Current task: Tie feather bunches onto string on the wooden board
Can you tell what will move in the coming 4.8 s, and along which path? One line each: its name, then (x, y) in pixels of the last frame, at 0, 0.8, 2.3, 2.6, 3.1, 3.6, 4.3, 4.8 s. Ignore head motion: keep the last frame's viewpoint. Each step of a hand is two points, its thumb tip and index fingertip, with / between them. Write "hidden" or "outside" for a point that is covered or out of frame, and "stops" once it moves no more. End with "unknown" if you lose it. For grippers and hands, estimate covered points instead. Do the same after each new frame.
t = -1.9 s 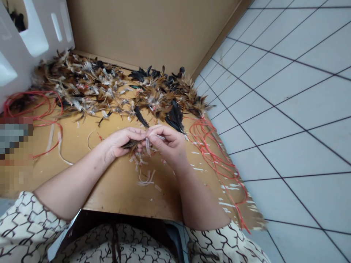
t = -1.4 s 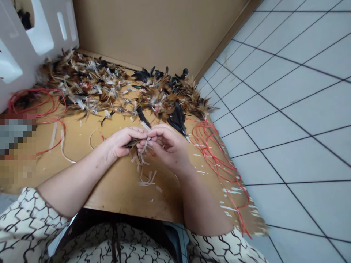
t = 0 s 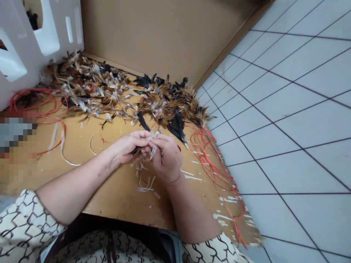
brown feather bunch: (139, 150) (145, 150) (142, 151) (138, 150) (136, 150) (146, 154) (149, 151) (143, 151)
left hand: (157, 142)/(151, 142) (155, 137)/(152, 134) (157, 143)/(148, 142) (151, 141)/(149, 135) (147, 142)/(150, 138) (154, 143)/(150, 140) (148, 137)/(146, 136) (148, 134)/(143, 133)
right hand: (153, 144)/(146, 140) (152, 140)/(150, 144) (148, 140)/(155, 141) (146, 142)/(151, 142) (148, 143)/(147, 144) (153, 139)/(146, 142) (154, 142)/(149, 146) (153, 151)/(153, 154)

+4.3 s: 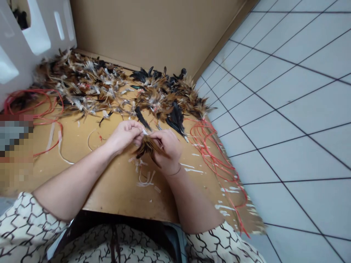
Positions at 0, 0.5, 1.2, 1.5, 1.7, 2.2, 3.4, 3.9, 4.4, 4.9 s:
brown feather bunch: (147, 146) (141, 147) (139, 147) (137, 150) (136, 151) (151, 143) hidden hidden hidden hidden
long black feather: (141, 118) (141, 118) (141, 118) (141, 118) (141, 118) (141, 118) (143, 112) (141, 106) (133, 118) (131, 116)
left hand: (145, 132)/(142, 131) (145, 129)/(139, 128) (149, 136)/(142, 127) (149, 140)/(145, 127) (149, 143)/(146, 131) (141, 129)/(140, 129) (131, 122)/(130, 123) (130, 125)/(131, 124) (109, 134)/(111, 137) (62, 138)/(71, 139)
right hand: (151, 137)/(147, 141) (151, 146)/(151, 149) (148, 135)/(148, 136) (143, 134)/(145, 132) (141, 135)/(146, 136) (146, 134)/(150, 135) (152, 125)/(149, 125) (145, 122)/(147, 117) (142, 131)/(139, 126) (141, 132)/(139, 127)

